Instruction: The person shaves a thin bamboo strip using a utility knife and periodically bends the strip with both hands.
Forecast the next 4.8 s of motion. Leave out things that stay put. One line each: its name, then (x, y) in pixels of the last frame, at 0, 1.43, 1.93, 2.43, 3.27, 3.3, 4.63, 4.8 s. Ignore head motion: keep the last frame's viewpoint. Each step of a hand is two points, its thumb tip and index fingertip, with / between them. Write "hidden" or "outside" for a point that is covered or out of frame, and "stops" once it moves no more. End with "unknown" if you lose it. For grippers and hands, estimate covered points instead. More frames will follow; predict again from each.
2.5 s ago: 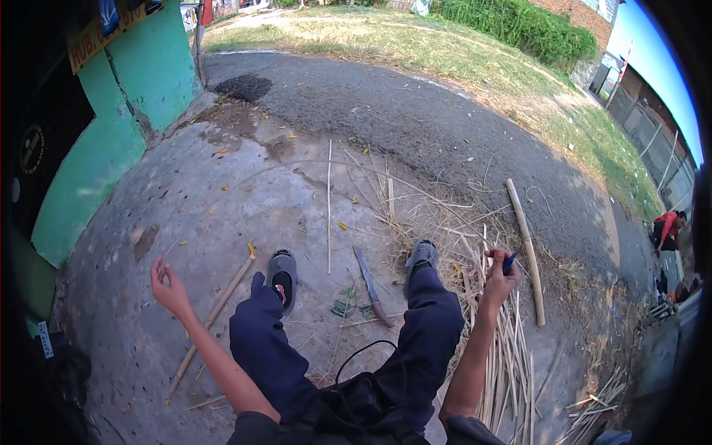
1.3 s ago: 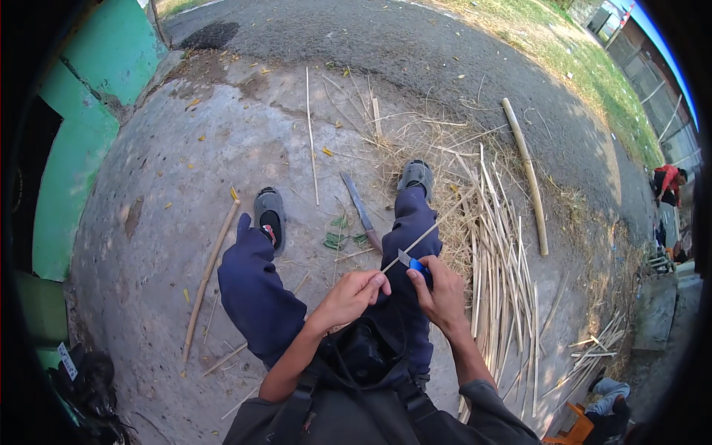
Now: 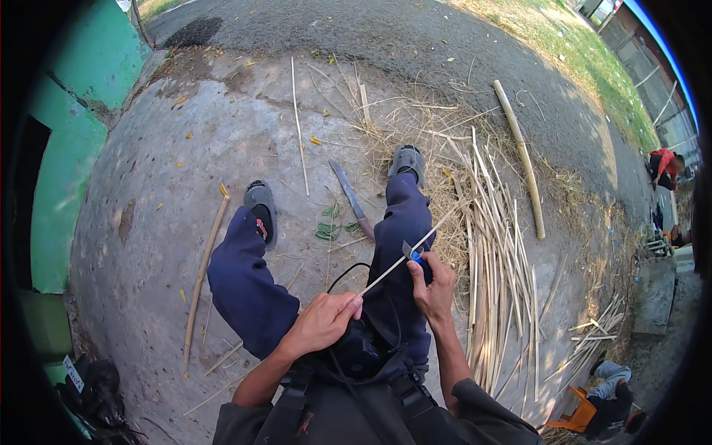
thin flexible bamboo strip: (347, 305) (345, 304) (356, 287) (368, 299) (367, 309) (366, 310) (352, 274) (369, 264)
blue utility knife: (418, 259) (486, 221) (392, 286) (395, 289) (413, 273) (415, 270) (508, 179) (531, 180)
left hand: (360, 299)/(352, 314) (340, 311)/(344, 298) (346, 305)/(357, 293) (360, 311)/(362, 306) (358, 321)/(360, 322) (357, 322)/(359, 322) (322, 316)/(323, 298) (308, 311)/(311, 308)
right hand: (410, 261)/(419, 262) (457, 210)/(457, 187) (375, 298)/(386, 274) (371, 302)/(395, 289) (386, 288)/(411, 275) (389, 283)/(414, 271) (496, 153)/(488, 151) (525, 153)/(515, 145)

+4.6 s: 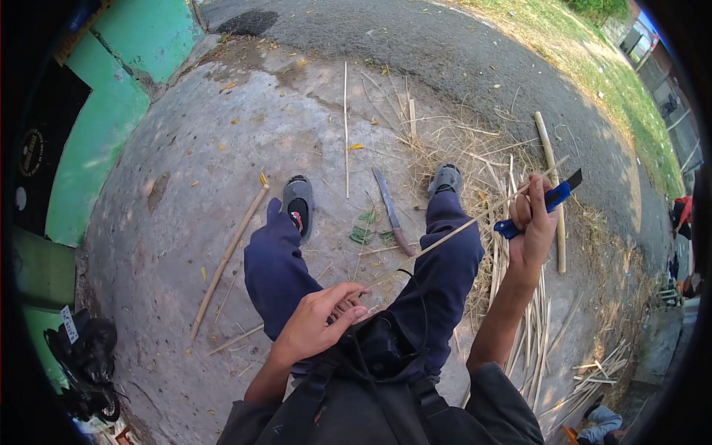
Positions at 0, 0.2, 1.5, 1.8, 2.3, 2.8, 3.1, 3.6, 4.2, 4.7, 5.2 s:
thin flexible bamboo strip: (398, 270) (416, 263) (420, 266) (429, 267) (409, 248) (412, 254) (383, 236) (356, 278) (383, 152) (385, 42) (378, 34)
blue utility knife: (545, 204) (564, 207) (457, 245) (522, 204) (528, 233) (507, 229) (560, 220) (538, 236) (582, 238) (546, 205) (543, 205)
left hand: (361, 308)/(364, 291) (347, 301)/(350, 299) (377, 311)/(381, 314) (371, 317)/(374, 321) (338, 301)/(341, 302) (340, 308)/(345, 310) (313, 297)/(317, 300) (298, 301)/(296, 284) (188, 228)/(187, 233) (237, 183)/(234, 201) (233, 181)/(232, 198)
right hand: (539, 179)/(531, 177) (563, 182)/(554, 175) (441, 247)/(459, 250) (519, 199)/(514, 213) (503, 211)/(520, 190) (465, 224)/(466, 218) (547, 208)/(567, 183) (520, 234)/(521, 220) (573, 219)/(574, 217) (539, 184)/(534, 193) (539, 185)/(530, 192)

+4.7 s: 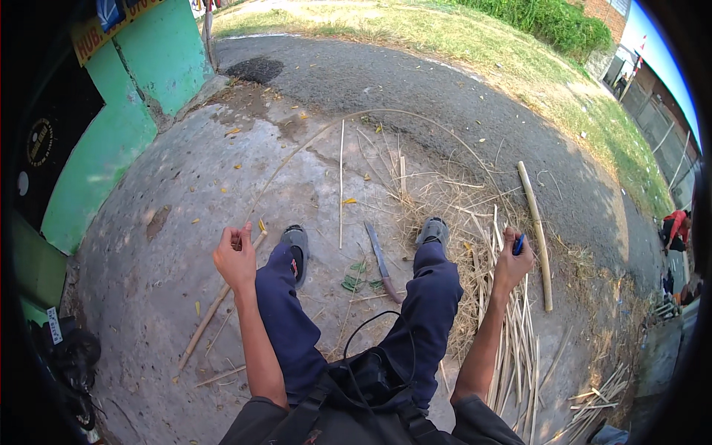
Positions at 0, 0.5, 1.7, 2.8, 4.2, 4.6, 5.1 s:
thin flexible bamboo strip: (378, 110) (372, 103) (377, 128) (362, 325) (383, 322) (381, 321) (387, 328)
blue utility knife: (518, 245) (516, 244) (526, 249) (458, 304) (437, 302) (405, 315) (404, 327)
left hand: (246, 223)/(241, 239) (243, 221)/(240, 237) (215, 242)/(214, 260) (373, 316)/(378, 319) (376, 335)/(380, 333) (373, 331)/(379, 333) (380, 337)/(382, 347)
right hand: (510, 227)/(508, 235) (510, 228)/(503, 235) (519, 235)/(520, 239) (432, 312)/(458, 271) (405, 299)/(406, 292) (398, 318)/(399, 309) (391, 333)/(403, 318)

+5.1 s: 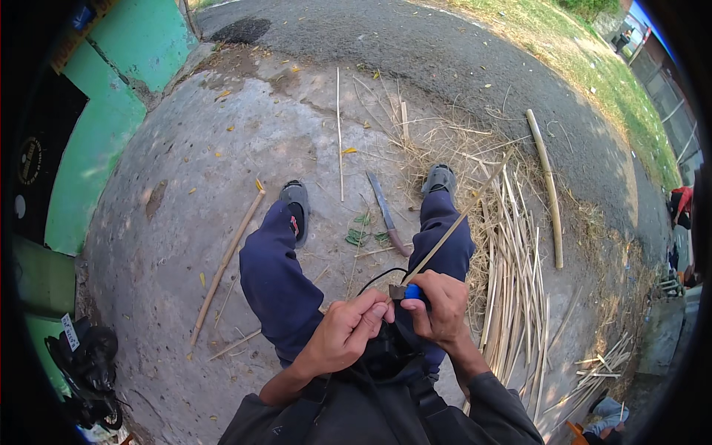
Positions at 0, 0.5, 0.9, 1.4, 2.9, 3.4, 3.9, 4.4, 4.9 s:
thin flexible bamboo strip: (392, 295) (387, 304) (389, 290) (386, 309) (387, 286) (387, 289) (366, 285) (382, 275) (410, 265)
blue utility knife: (411, 293) (500, 228) (403, 290) (464, 239) (409, 282) (423, 262) (506, 195) (530, 206) (415, 280)
left hand: (383, 306)/(386, 317) (377, 312)/(383, 323) (375, 302)/(379, 313) (376, 318)/(379, 327) (375, 298)/(380, 302) (374, 302)/(376, 309) (353, 308)/(356, 312) (354, 296)/(357, 284) (369, 297)/(377, 298)
right hand: (396, 300)/(409, 283) (497, 228)/(480, 232) (388, 298)/(400, 282) (451, 238)/(456, 237) (390, 291)/(405, 277) (404, 269)/(421, 255) (525, 173)/(493, 171) (516, 187)/(505, 188) (399, 290)/(412, 270)

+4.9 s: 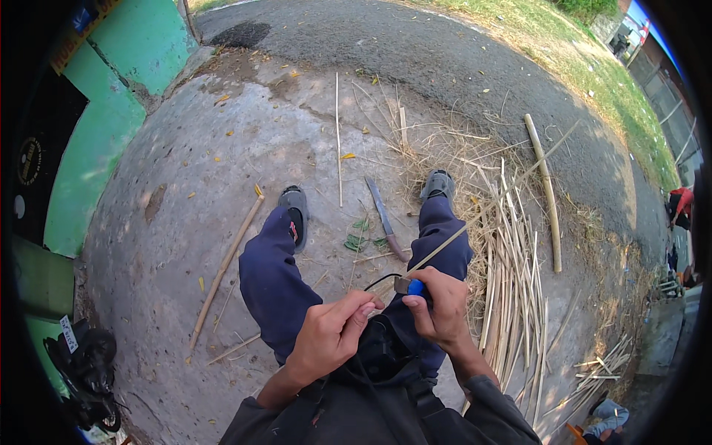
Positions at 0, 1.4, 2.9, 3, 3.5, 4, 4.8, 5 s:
thin flexible bamboo strip: (409, 273) (382, 260) (328, 73) (326, 23) outside (334, 54) (356, 298) (365, 299)
blue utility knife: (414, 287) (560, 214) (568, 210) (555, 204) (548, 203) (555, 210) (504, 237) (430, 279)
left hand: (368, 304)/(376, 305) (325, 308)/(328, 307) (161, 202)/(153, 227) (177, 191)/(174, 215) (196, 175)/(203, 192) (162, 194)/(156, 196) (353, 305)/(361, 300) (365, 305)/(372, 303)
right hand: (399, 297)/(411, 277) (564, 200)/(554, 194) (565, 190)/(558, 191) (550, 182)/(543, 183) (542, 179)/(529, 178) (552, 187)/(539, 188) (484, 224)/(486, 202) (418, 285)/(423, 267)

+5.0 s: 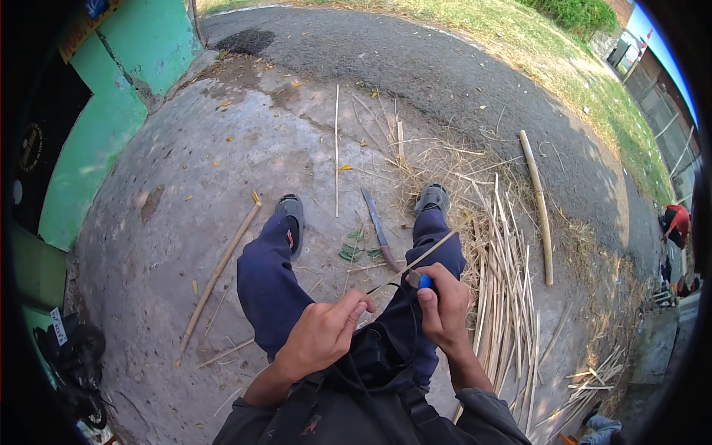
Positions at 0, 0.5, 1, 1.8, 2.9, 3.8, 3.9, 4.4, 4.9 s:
thin flexible bamboo strip: (362, 300) (371, 310) (378, 315) (374, 317) (378, 314) (374, 317) (373, 317) (363, 312) (365, 301)
blue utility knife: (424, 283) (395, 298) (402, 303) (396, 304) (458, 277) (413, 283) (419, 276) (455, 258) (438, 270)
left hand: (361, 306)/(368, 304) (376, 314)/(378, 310) (376, 313)/(379, 324) (371, 312)/(372, 332) (374, 316)/(375, 334) (370, 318)/(374, 328) (369, 316)/(374, 326) (369, 308)/(374, 311) (362, 304)/(372, 313)
right hand: (412, 288)/(418, 271) (383, 306)/(397, 292) (386, 312)/(403, 296) (379, 314)/(395, 300) (418, 272)/(422, 270) (395, 292)/(415, 282) (401, 281)/(421, 275) (435, 250)/(428, 241) (421, 280)/(421, 256)

